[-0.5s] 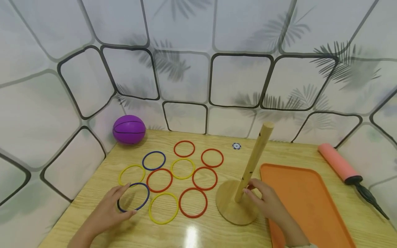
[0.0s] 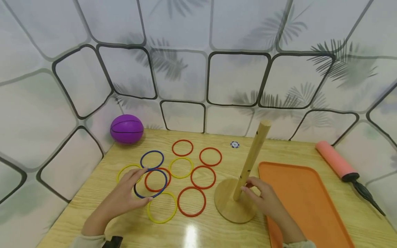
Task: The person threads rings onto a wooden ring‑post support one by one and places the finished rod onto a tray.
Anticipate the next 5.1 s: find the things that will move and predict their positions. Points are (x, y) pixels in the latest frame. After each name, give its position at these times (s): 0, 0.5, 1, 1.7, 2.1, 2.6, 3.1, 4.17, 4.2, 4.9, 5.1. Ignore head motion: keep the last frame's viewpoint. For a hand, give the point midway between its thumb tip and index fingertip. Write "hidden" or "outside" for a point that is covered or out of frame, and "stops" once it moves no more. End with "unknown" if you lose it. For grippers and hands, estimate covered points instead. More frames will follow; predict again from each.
blue plastic ring: (151, 183) (176, 164) (191, 151) (218, 129) (236, 125) (254, 129) (254, 143) (240, 180) (240, 182) (235, 194) (234, 196)
left hand: (151, 183) (177, 162) (190, 148) (214, 125) (231, 119) (249, 123) (249, 138) (237, 176) (237, 177) (232, 191) (232, 193)
right hand: (242, 187) (241, 186) (241, 187) (241, 194) (246, 203) stops

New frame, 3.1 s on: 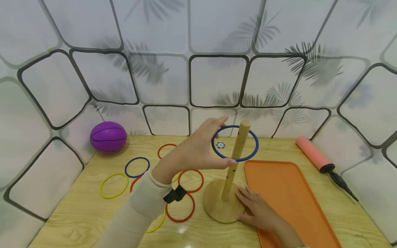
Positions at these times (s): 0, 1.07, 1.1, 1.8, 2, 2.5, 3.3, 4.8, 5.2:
blue plastic ring: (235, 143) (225, 180) (225, 182) (222, 194) (222, 197) (220, 202) stops
left hand: (231, 138) (223, 176) (222, 178) (219, 191) (219, 193) (217, 198) (209, 198) (118, 178) (115, 180)

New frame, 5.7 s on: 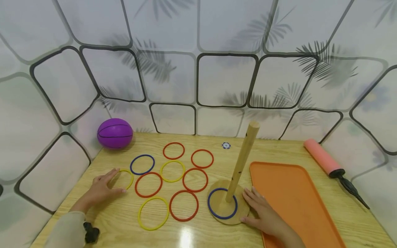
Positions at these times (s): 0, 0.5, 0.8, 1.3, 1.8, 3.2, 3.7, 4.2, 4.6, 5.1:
small yellow plastic ring: (120, 181) (119, 181) (118, 182) (115, 183) (120, 171) (190, 137) (214, 121) (241, 119) (246, 130) (239, 141)
left hand: (123, 180) (123, 181) (122, 181) (117, 181) (123, 169) (192, 133) (216, 117) (243, 116) (247, 125) (241, 138)

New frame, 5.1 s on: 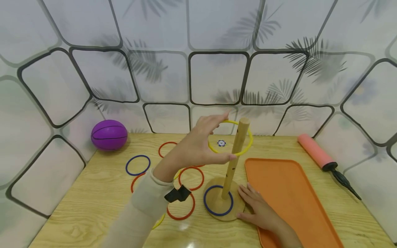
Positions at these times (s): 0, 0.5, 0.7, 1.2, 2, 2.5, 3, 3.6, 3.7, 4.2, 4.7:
small yellow plastic ring: (230, 138) (226, 155) (225, 163) (222, 184) (221, 198) stops
left hand: (232, 135) (228, 152) (226, 161) (224, 181) (224, 191) (222, 195) (222, 193) (193, 192) (186, 194) (149, 196) (141, 203)

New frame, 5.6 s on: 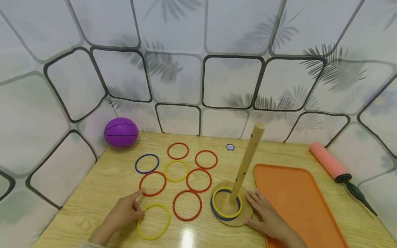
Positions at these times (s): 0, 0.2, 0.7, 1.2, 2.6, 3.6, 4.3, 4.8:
large yellow plastic ring: (153, 221) (153, 225) (162, 220) (183, 196) (254, 126) (241, 165) (233, 186) (230, 195)
left hand: (145, 201) (145, 202) (154, 200) (173, 175) (232, 110) (225, 148) (218, 172) (217, 181)

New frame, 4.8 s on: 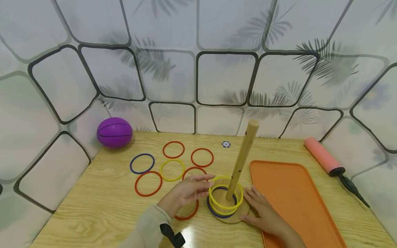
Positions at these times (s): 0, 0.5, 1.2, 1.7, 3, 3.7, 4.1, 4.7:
large yellow plastic ring: (226, 193) (223, 197) (220, 199) stops
left hand: (213, 180) (211, 185) (209, 188) (196, 184) (147, 156) (147, 158) stops

